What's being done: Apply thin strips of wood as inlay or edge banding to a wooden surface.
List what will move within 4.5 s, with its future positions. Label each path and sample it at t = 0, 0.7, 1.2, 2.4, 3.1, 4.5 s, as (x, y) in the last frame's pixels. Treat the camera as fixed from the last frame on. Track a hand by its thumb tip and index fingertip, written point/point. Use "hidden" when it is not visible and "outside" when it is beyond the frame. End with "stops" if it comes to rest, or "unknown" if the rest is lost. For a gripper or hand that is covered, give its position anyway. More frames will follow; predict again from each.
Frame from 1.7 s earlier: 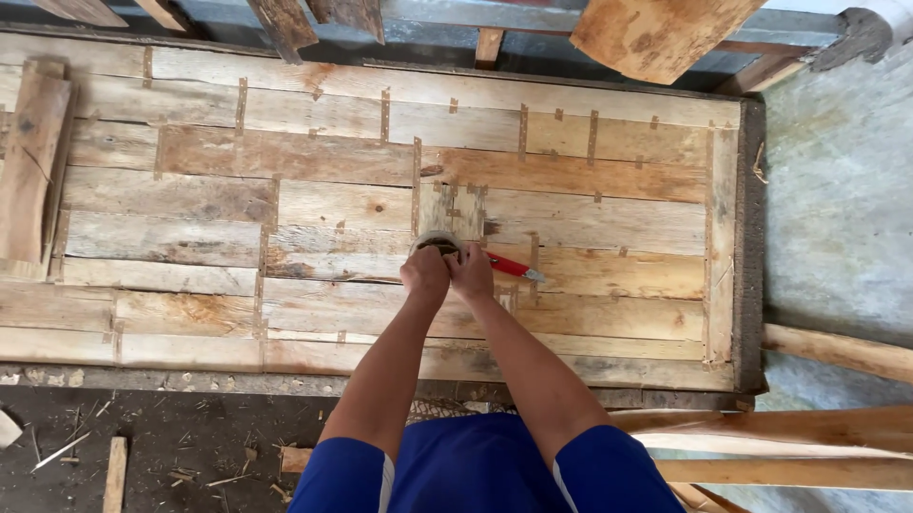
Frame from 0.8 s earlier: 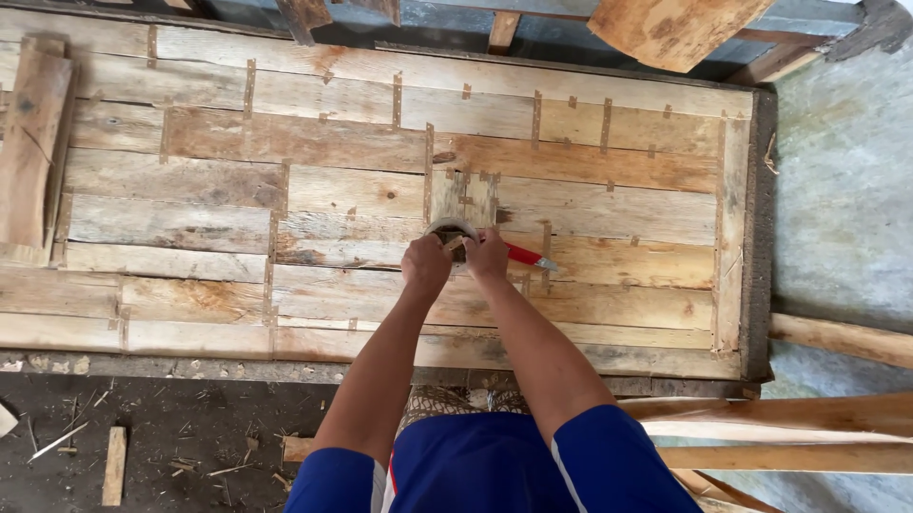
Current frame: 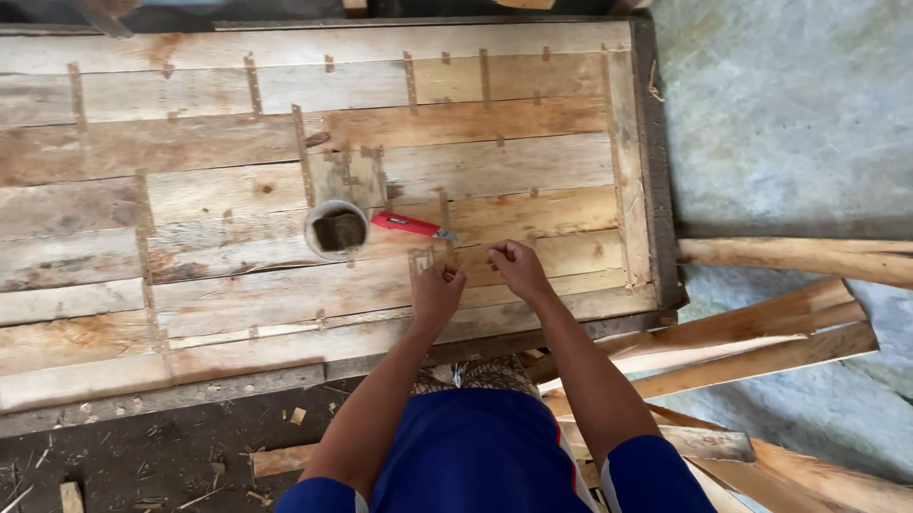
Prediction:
short brown paper tape strip: (471, 262) (533, 291) (529, 294) (526, 294) (531, 291) (534, 286)
left hand: (461, 271)/(455, 272) (527, 302)/(524, 312) (522, 303)/(523, 309) (527, 299)/(525, 310) (534, 301)/(527, 300) (535, 295)/(531, 295)
right hand: (490, 251)/(487, 253) (542, 273)/(544, 272) (536, 280)/(543, 279) (526, 290)/(546, 277) (523, 292)/(543, 274) (524, 284)/(544, 271)

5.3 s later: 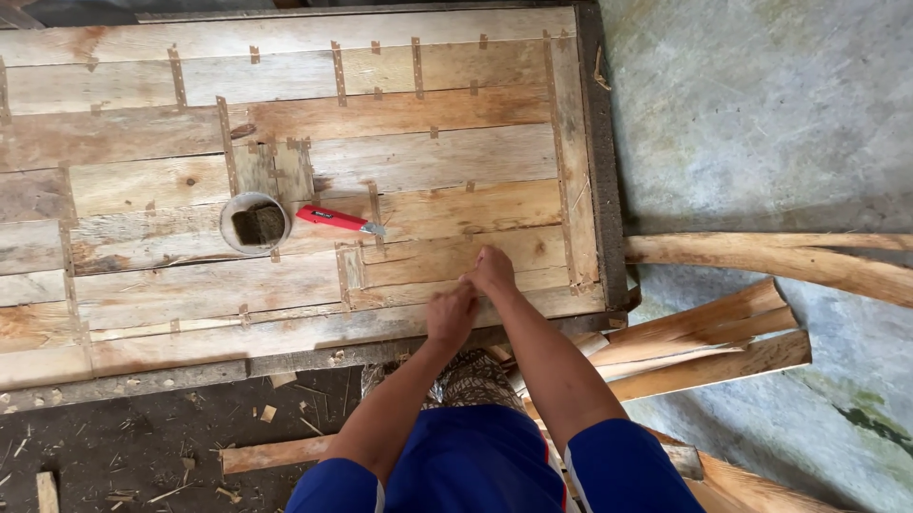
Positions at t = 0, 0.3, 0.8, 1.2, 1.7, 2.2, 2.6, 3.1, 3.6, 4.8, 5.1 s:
short brown paper tape strip: (468, 281) (464, 274) (449, 278) (413, 285) (285, 239) (266, 231) (252, 226) (234, 218) (435, 248) (457, 289) (457, 289)
left hand: (470, 295)/(469, 292) (465, 298)/(462, 297) (432, 285)/(433, 286) (408, 287)/(405, 287) (285, 276)/(279, 268) (245, 284)/(241, 275) (239, 288)/(237, 277) (253, 286)/(254, 276) (361, 291)/(364, 284) (429, 326)/(449, 304) (431, 329)/(456, 300)
right hand: (459, 280)/(479, 265) (461, 273)/(479, 266) (460, 265)/(470, 265) (418, 283)/(425, 284) (291, 241)/(298, 237) (245, 229)/(254, 225) (245, 227)/(259, 220) (230, 223)/(246, 215) (435, 247)/(444, 245) (462, 301)/(470, 297) (461, 301)/(469, 297)

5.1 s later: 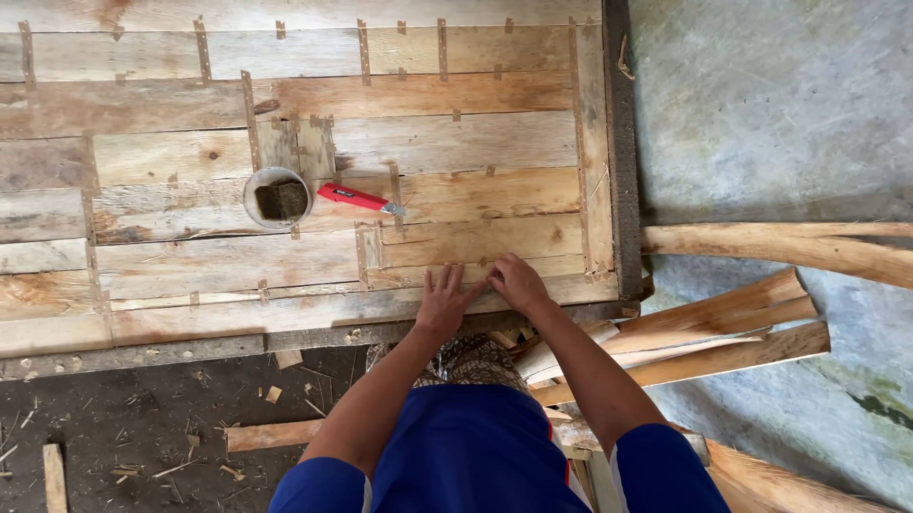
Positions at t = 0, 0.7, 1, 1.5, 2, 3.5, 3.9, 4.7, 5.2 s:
left hand: (457, 307)/(483, 279) (461, 310)/(484, 282) (461, 311)/(484, 283) (457, 313)/(483, 286) (457, 302)/(475, 276) (450, 291)/(460, 267) (387, 250)/(364, 221) (369, 251)/(361, 222) (367, 257)/(361, 228)
right hand: (489, 280)/(497, 276) (485, 281)/(493, 279) (491, 276)/(506, 265) (488, 276)/(507, 268) (488, 276)/(509, 265) (481, 283)/(505, 264) (477, 280)/(504, 264) (341, 218)/(337, 202) (297, 216)/(298, 199)

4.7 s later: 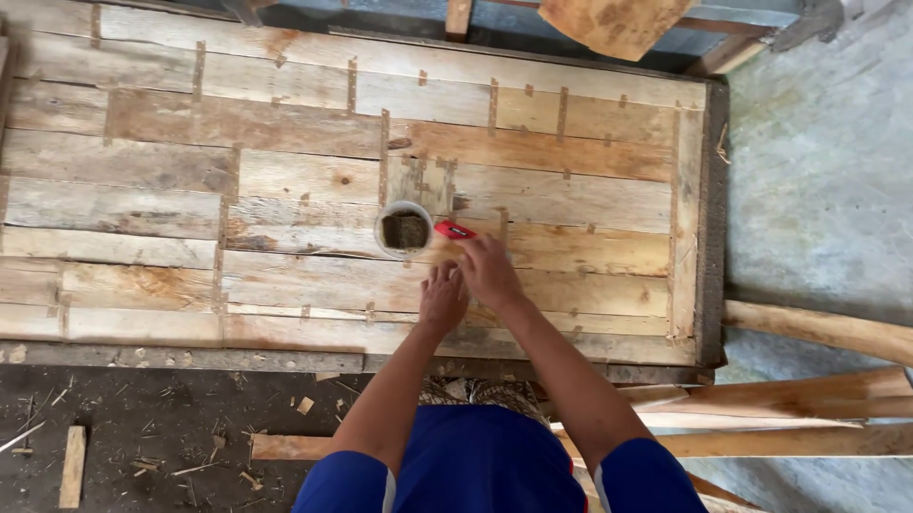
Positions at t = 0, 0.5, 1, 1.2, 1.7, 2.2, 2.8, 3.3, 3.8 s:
left hand: (465, 290)/(462, 261) (463, 295)/(460, 267) (459, 301)/(464, 271) (460, 298)/(464, 269) (461, 303)/(468, 269) (464, 292)/(461, 257) (459, 291)/(460, 257) (446, 288)/(455, 257) (466, 292)/(465, 259)
right hand: (462, 258)/(459, 243) (422, 250)/(422, 234) (476, 278)/(465, 256) (473, 279)/(465, 263) (487, 279)/(482, 256) (498, 280)/(492, 259) (501, 282)/(495, 263) (503, 284)/(496, 263) (508, 290)/(502, 267)

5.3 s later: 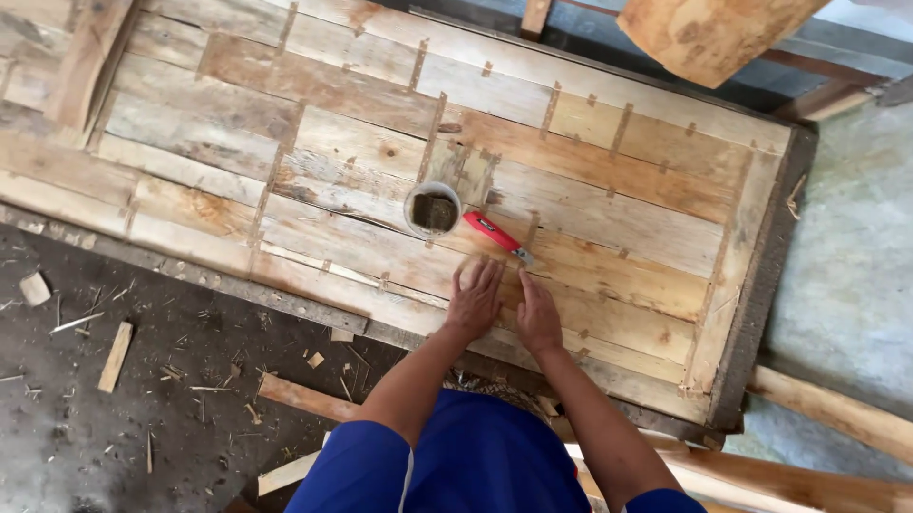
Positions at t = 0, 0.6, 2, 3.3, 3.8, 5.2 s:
clear plastic cup with sponge: (432, 209) (432, 209) (432, 209) (270, 209) (187, 207) (184, 128)
left hand: (501, 304)/(498, 264) (498, 302)/(499, 265) (344, 272)/(348, 256) (214, 231)/(219, 215) (121, 223)/(122, 202) (43, 106)/(26, 84)
right hand: (523, 306)/(523, 271) (520, 307)/(520, 272) (420, 273)/(427, 265) (284, 219)/(293, 212) (197, 217)/(212, 214) (61, 97)/(89, 83)

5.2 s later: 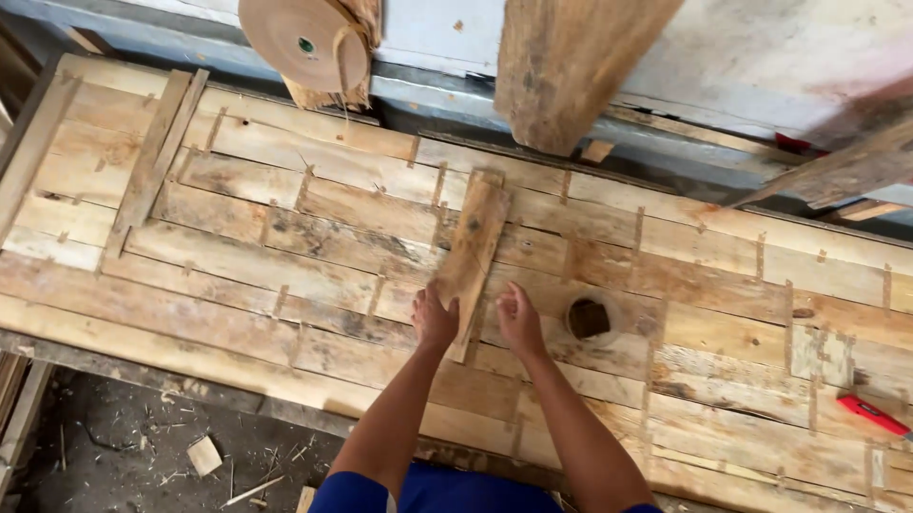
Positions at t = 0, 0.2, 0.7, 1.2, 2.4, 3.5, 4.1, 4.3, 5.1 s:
stack of wide veneer pieces: (471, 259) (462, 260) (421, 240) (385, 242) stops
large roll of brown paper tape: (304, 40) (304, 40) (304, 40) (304, 40) (308, 20) (288, 13) stops
long brown paper tape strip: (341, 71) (341, 71) (341, 71) (341, 71) (351, 162) (315, 118) (332, 169) (342, 158) (352, 142)
left hand: (456, 302)/(434, 282) (445, 297)/(429, 278) (399, 269)/(394, 262) (365, 208)/(358, 199) (326, 112)/(318, 130) (328, 142)/(342, 160) (271, 98)/(314, 101) (276, 80)/(322, 93) (345, 144)/(352, 153)
right hand: (499, 299)/(508, 282) (468, 283)/(487, 266) (433, 262)/(449, 247) (387, 186)/(392, 205) (330, 213)/(343, 219) (300, 100)/(305, 109) (337, 162)/(335, 172) (348, 196)/(352, 212) (357, 120)/(369, 103)

